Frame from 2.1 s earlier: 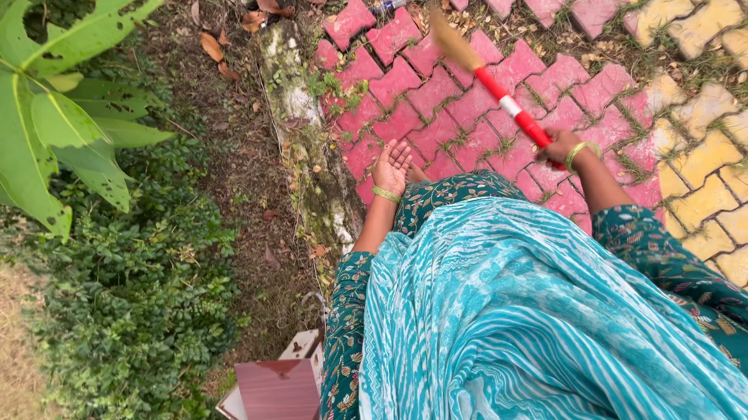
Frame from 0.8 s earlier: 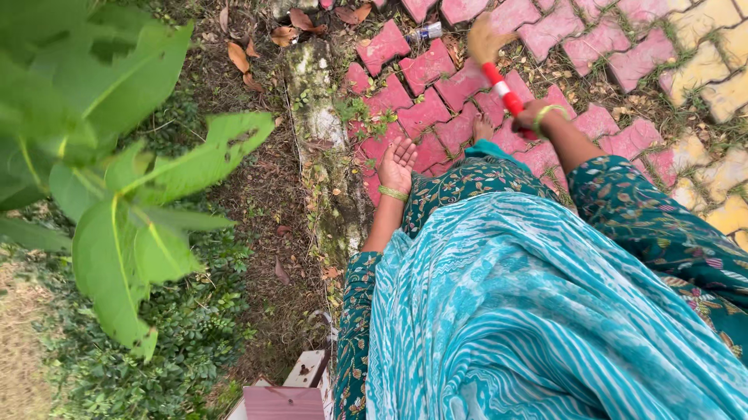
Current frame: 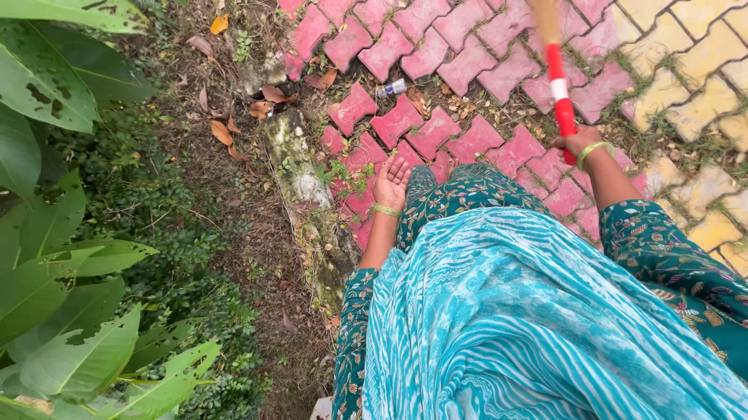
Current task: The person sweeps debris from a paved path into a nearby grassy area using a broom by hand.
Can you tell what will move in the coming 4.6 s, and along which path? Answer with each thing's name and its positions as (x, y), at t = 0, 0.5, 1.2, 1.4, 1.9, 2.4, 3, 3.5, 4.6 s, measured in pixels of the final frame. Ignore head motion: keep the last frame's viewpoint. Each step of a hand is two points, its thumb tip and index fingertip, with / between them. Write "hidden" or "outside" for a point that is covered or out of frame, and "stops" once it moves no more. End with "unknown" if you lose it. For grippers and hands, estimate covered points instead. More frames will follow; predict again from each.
grass broom with red handle: (555, 64) (445, 95) (589, 34) (515, 36) (404, 11) outside outside outside outside
left hand: (384, 160)/(392, 155) (382, 161)/(392, 155) (391, 100)/(403, 95) (382, 81)/(393, 77) (369, 27)/(378, 27) (358, 4)/(367, 4) outside outside outside
right hand: (548, 141)/(556, 133) (499, 147)/(500, 136) (560, 107)/(570, 103) (524, 96)/(533, 93) (488, 79)/(484, 53) outside outside outside outside

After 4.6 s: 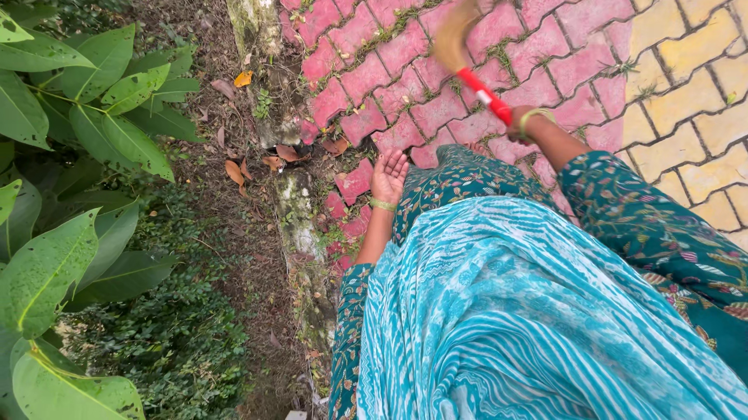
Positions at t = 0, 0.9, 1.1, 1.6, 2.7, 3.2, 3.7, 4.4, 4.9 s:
grass broom with red handle: (470, 79) outside (438, 44) outside outside outside outside outside outside
left hand: (380, 153)/(390, 147) (386, 56)/(401, 52) (383, 28)/(409, 24) outside outside outside outside outside outside
right hand: (510, 137)/(513, 133) (543, 77)/(559, 69) (486, 93)/(488, 90) (516, 33)/(522, 9) outside outside outside outside outside

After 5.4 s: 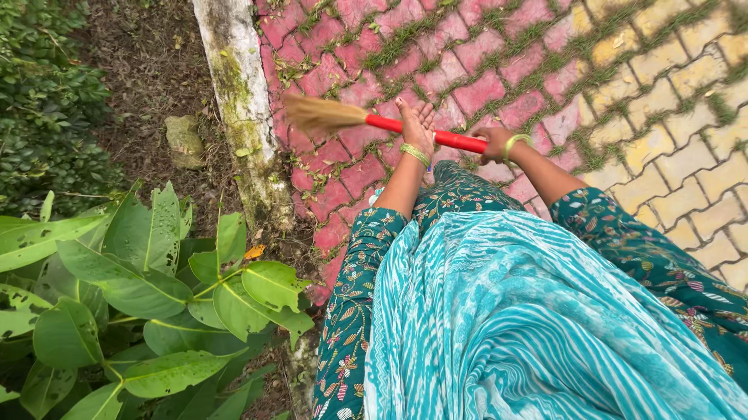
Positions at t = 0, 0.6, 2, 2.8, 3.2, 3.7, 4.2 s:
grass broom with red handle: (385, 123) (518, 50) (471, 17) outside outside outside outside
left hand: (395, 98)/(423, 99) (396, 55)/(424, 60) outside outside outside outside outside
right hand: (480, 165)/(472, 138) (534, 112)/(545, 109) (548, 51)/(537, 44) (517, 2)/outside outside outside outside

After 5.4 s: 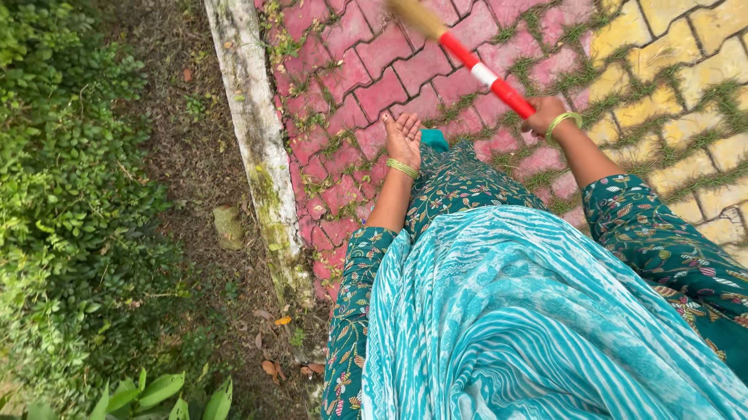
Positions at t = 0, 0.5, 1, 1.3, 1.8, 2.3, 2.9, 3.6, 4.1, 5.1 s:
grass broom with red handle: (457, 49) (472, 7) (389, 12) outside outside outside outside outside outside outside
left hand: (383, 116)/(408, 111) (357, 58)/(387, 58) (345, 7)/(378, 9) (331, 2)/(363, 2) outside outside outside outside outside outside
right hand: (522, 130)/(522, 109) (509, 70)/(519, 59) (484, 78)/(480, 53) (541, 2)/outside (469, 17)/(466, 10) outside outside outside outside outside

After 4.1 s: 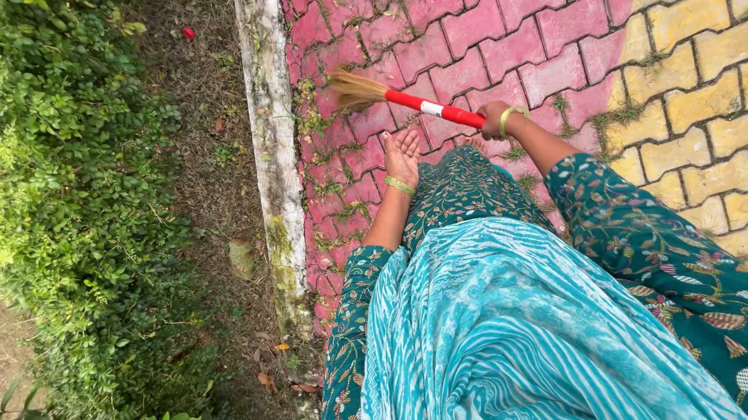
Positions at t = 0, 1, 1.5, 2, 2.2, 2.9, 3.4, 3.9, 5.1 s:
grass broom with red handle: (403, 99) (406, 42) outside outside outside outside outside outside outside
left hand: (382, 133)/(407, 128) (355, 60)/(383, 60) (375, 35)/(404, 38) outside outside outside outside outside outside
right hand: (485, 139)/(479, 126) (462, 102)/(462, 90) (532, 57)/(545, 37) (521, 11)/(520, 2) (538, 9)/outside outside outside outside outside

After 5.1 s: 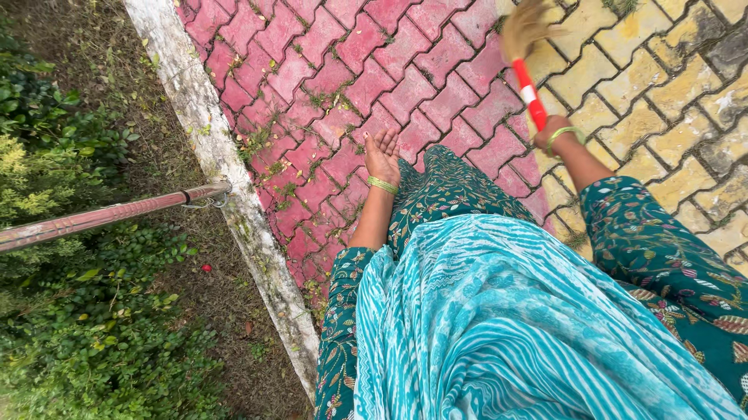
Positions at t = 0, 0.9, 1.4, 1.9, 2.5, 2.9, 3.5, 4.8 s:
grass broom with red handle: (521, 72) (509, 18) (444, 27) outside outside (405, 53) outside (394, 60)
left hand: (364, 133)/(385, 127) (317, 1)/outside (346, 52)/(370, 50) (367, 55)/(391, 53) (376, 68)/(396, 63) (384, 68)/(404, 65) (384, 73)/(402, 69) (373, 42)/(391, 37)
right hand: (536, 139)/(541, 132) (528, 107)/(534, 91) (491, 80)/(491, 68) (571, 61)/(573, 29) (570, 50)/(566, 35) (515, 67)/(498, 47) (540, 20)/(543, 13) (460, 64)/(455, 61)

